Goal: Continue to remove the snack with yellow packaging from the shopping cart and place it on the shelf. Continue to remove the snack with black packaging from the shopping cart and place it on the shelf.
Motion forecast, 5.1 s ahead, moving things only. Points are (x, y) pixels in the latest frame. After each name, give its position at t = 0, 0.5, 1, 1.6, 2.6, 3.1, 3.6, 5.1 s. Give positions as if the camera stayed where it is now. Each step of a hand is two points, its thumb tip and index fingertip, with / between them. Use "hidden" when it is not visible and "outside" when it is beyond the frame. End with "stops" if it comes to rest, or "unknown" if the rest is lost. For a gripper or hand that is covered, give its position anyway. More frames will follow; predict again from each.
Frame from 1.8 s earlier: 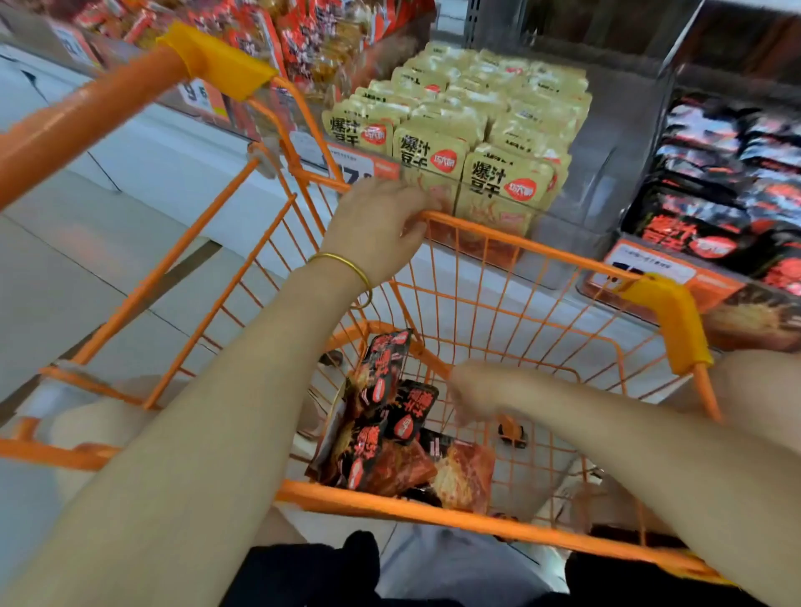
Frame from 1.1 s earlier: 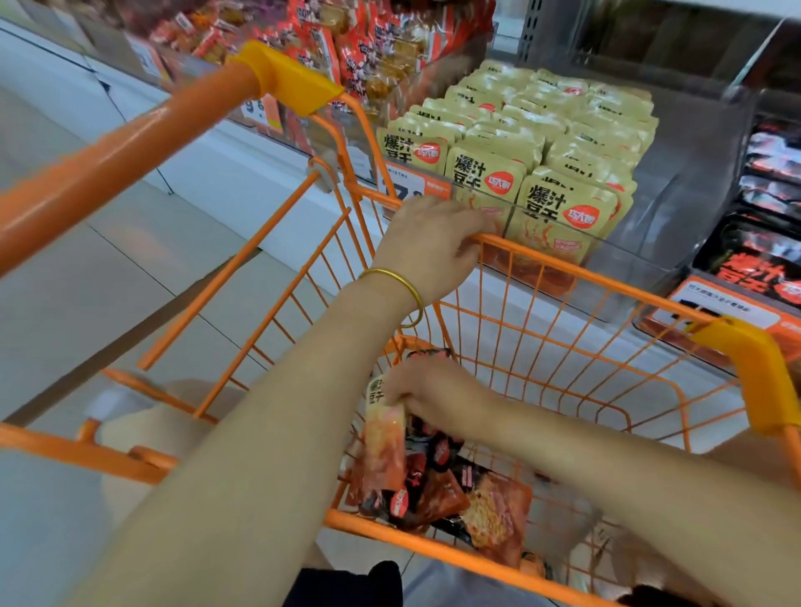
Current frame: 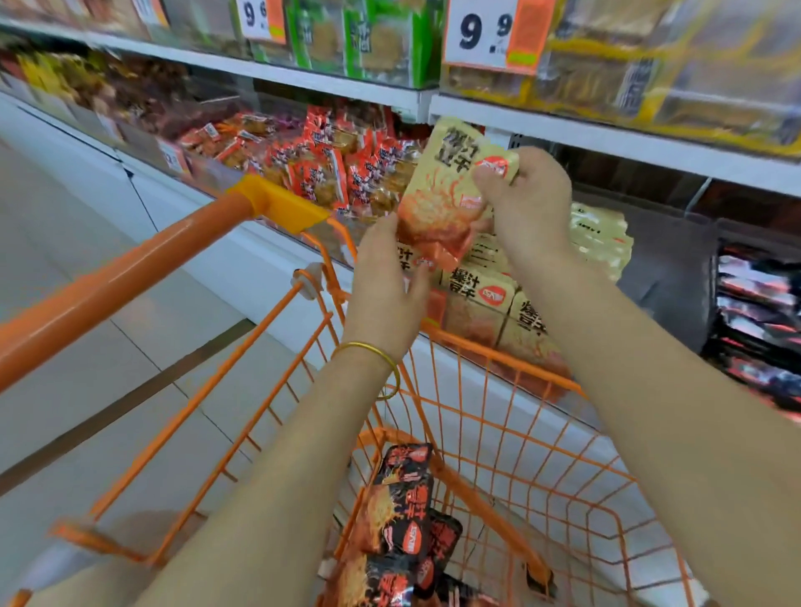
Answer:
yellow snack packet: (453, 194) (423, 232) (410, 238) (405, 235) (401, 244) (408, 250) (403, 246) (416, 264)
black snack packet: (390, 517) (390, 517) (390, 517) (390, 517) (390, 517) (390, 517) (390, 517) (498, 509)
left hand: (420, 258)/(397, 206) (382, 281)/(378, 231) (381, 285)/(396, 240) (384, 285)/(395, 237) (386, 284)/(398, 253) (387, 283)/(401, 250) (390, 284)/(409, 261) (514, 478)/(504, 448)
right hand: (479, 165)/(484, 173) (439, 210)/(442, 203) (415, 220)/(427, 227) (397, 244)/(416, 226) (409, 244)/(421, 240) (434, 248)/(426, 240) (428, 243)/(420, 212) (529, 472)/(538, 461)

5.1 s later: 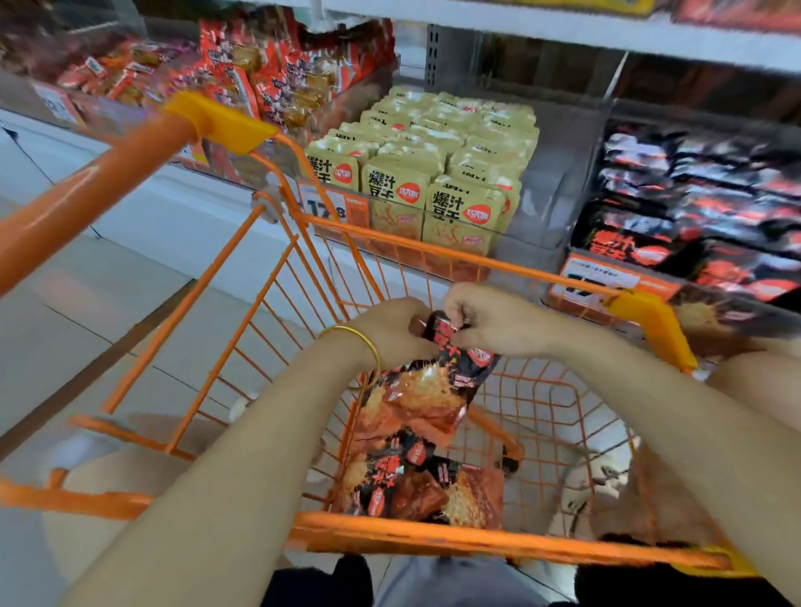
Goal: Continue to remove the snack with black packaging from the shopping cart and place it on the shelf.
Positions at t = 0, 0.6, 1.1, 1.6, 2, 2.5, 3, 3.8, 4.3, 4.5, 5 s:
black snack packet: (438, 379) outside outside outside outside stops
black snack packet: (466, 494) (466, 494) (466, 494) (466, 494) (466, 494) (466, 494) (500, 466) (670, 203) (656, 227) (638, 239) (626, 254)
left hand: (442, 345)/(434, 327) outside/(781, 209) outside outside outside (470, 370)/(454, 375) (499, 376)/(472, 382) (688, 170)/(704, 149) (653, 186)/(657, 178) (630, 206)/(620, 195) (592, 239)/(601, 221)
right hand: (455, 339)/(456, 323) outside outside outside outside unknown

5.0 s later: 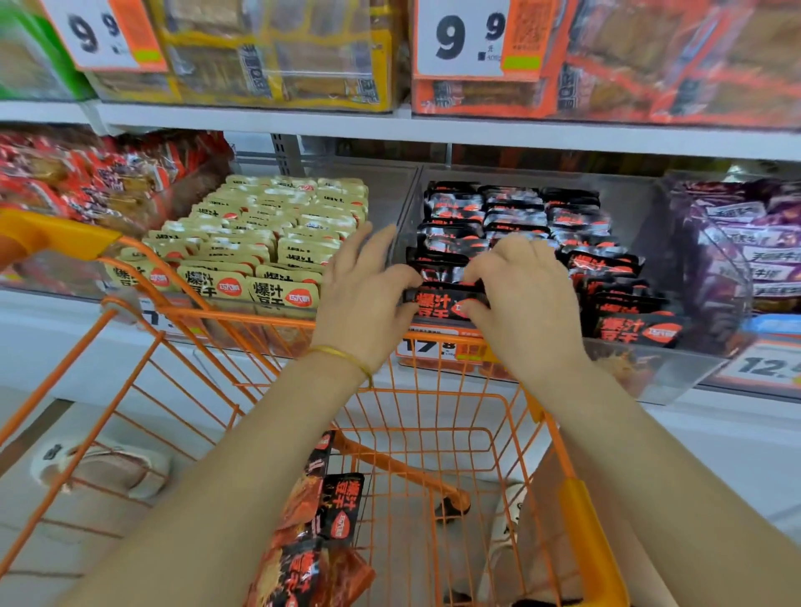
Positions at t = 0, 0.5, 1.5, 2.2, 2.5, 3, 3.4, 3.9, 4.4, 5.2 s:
black snack packet: (340, 507) (340, 507) (423, 415) (543, 289) (546, 296) (532, 326) (538, 334) stops
black snack packet: (308, 482) (308, 482) (308, 482) (308, 482) (308, 482) (308, 482) (308, 482) (301, 484) (344, 439) (556, 287)
left hand: (408, 303)/(411, 285) (310, 389)/(317, 409) (402, 414)/(407, 408) (531, 284)/(531, 258) (525, 270)/(511, 266) (517, 315)/(512, 298) (404, 375)/(408, 369) (287, 442)/(286, 437) (322, 420)/(314, 398) (550, 267)/(545, 241)
right hand: (469, 305)/(478, 282) (335, 487)/(352, 484) (411, 370)/(423, 364) (571, 294)/(593, 302) (571, 262)/(573, 240) (547, 309)/(558, 299) (443, 357)/(451, 355) (321, 487)/(329, 502) (365, 434)/(375, 434) (576, 304)/(596, 300)

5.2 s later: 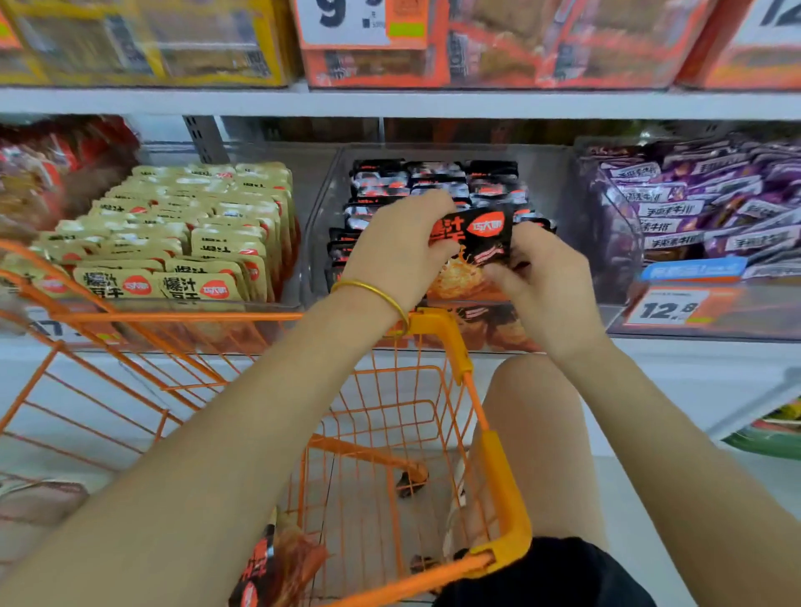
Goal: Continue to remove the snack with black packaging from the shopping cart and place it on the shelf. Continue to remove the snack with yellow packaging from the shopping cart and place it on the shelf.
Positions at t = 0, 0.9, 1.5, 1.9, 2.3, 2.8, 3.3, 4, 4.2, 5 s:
black snack packet: (466, 254) (457, 290) (451, 294) (459, 295) (465, 298) stops
yellow snack packet: (300, 559) (300, 559) (300, 559) (300, 559) (300, 559) (300, 559) (290, 554) (219, 361) (178, 236) (147, 202)
left hand: (457, 235)/(452, 211) (450, 283)/(435, 254) (437, 286)/(432, 272) (445, 286)/(438, 272) (343, 361)/(340, 348) (241, 468)/(238, 450) (245, 472)/(243, 452) (208, 331)/(202, 322) (165, 215)/(134, 185) (126, 181)/(97, 123)
right hand: (488, 269)/(502, 264) (474, 264)/(480, 258) (463, 276)/(473, 263) (471, 284)/(479, 264) (366, 373)/(358, 359) (284, 486)/(291, 468) (286, 532)/(291, 516) (205, 342)/(204, 293) (181, 215)/(191, 177) (148, 187)/(154, 153)

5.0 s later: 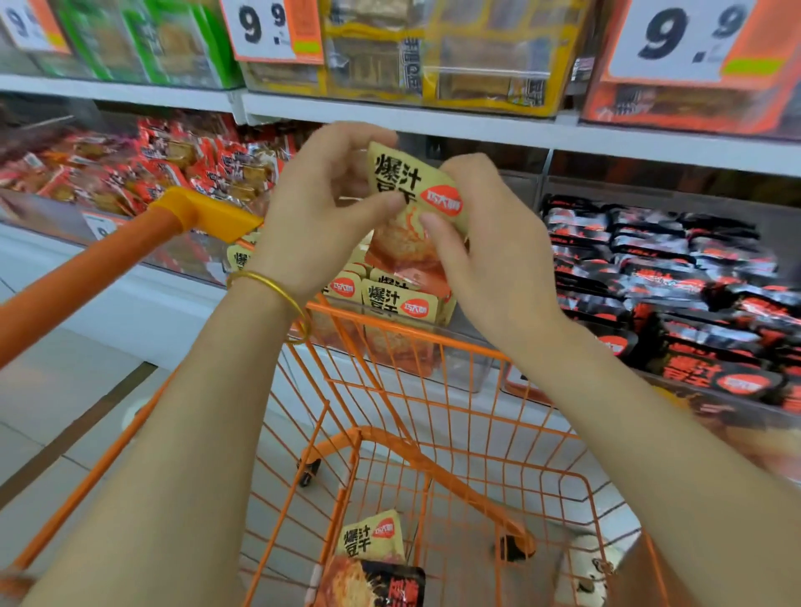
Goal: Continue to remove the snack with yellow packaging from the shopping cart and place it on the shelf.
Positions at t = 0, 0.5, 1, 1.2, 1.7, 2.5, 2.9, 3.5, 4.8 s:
yellow snack packet: (414, 219) (400, 274) (405, 291) (406, 301) (394, 307) stops
yellow snack packet: (372, 538) (372, 538) (372, 538) (372, 538) (372, 538) (372, 538) (344, 557) (344, 325) (333, 286)
left hand: (397, 196)/(397, 139) (389, 262)/(384, 234) (383, 255)/(396, 244) (381, 260)/(391, 251) (352, 294)/(367, 279) (360, 370)/(352, 385) (332, 455)/(309, 463) (310, 290)/(304, 316) (300, 261)/(309, 262)
right hand: (424, 206)/(435, 173) (410, 276)/(417, 252) (412, 277)/(437, 288) (407, 289)/(428, 294) (411, 297)/(433, 315) (400, 390)/(387, 382) (357, 566)/(370, 531) (353, 305)/(358, 263) (340, 275)/(340, 271)

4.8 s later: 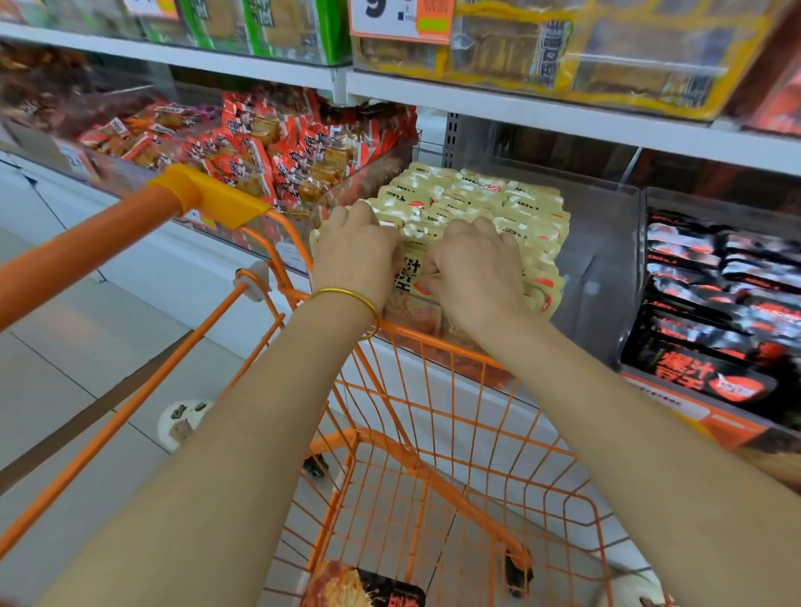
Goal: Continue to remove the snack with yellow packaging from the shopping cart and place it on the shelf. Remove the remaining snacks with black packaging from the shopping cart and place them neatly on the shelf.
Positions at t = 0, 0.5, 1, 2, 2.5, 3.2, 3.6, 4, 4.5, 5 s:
black snack packet: (363, 588) (363, 588) outside outside outside outside outside stops
right hand: (425, 271)/(424, 266) (406, 545)/(406, 539) outside/(441, 589) outside outside outside outside outside outside outside

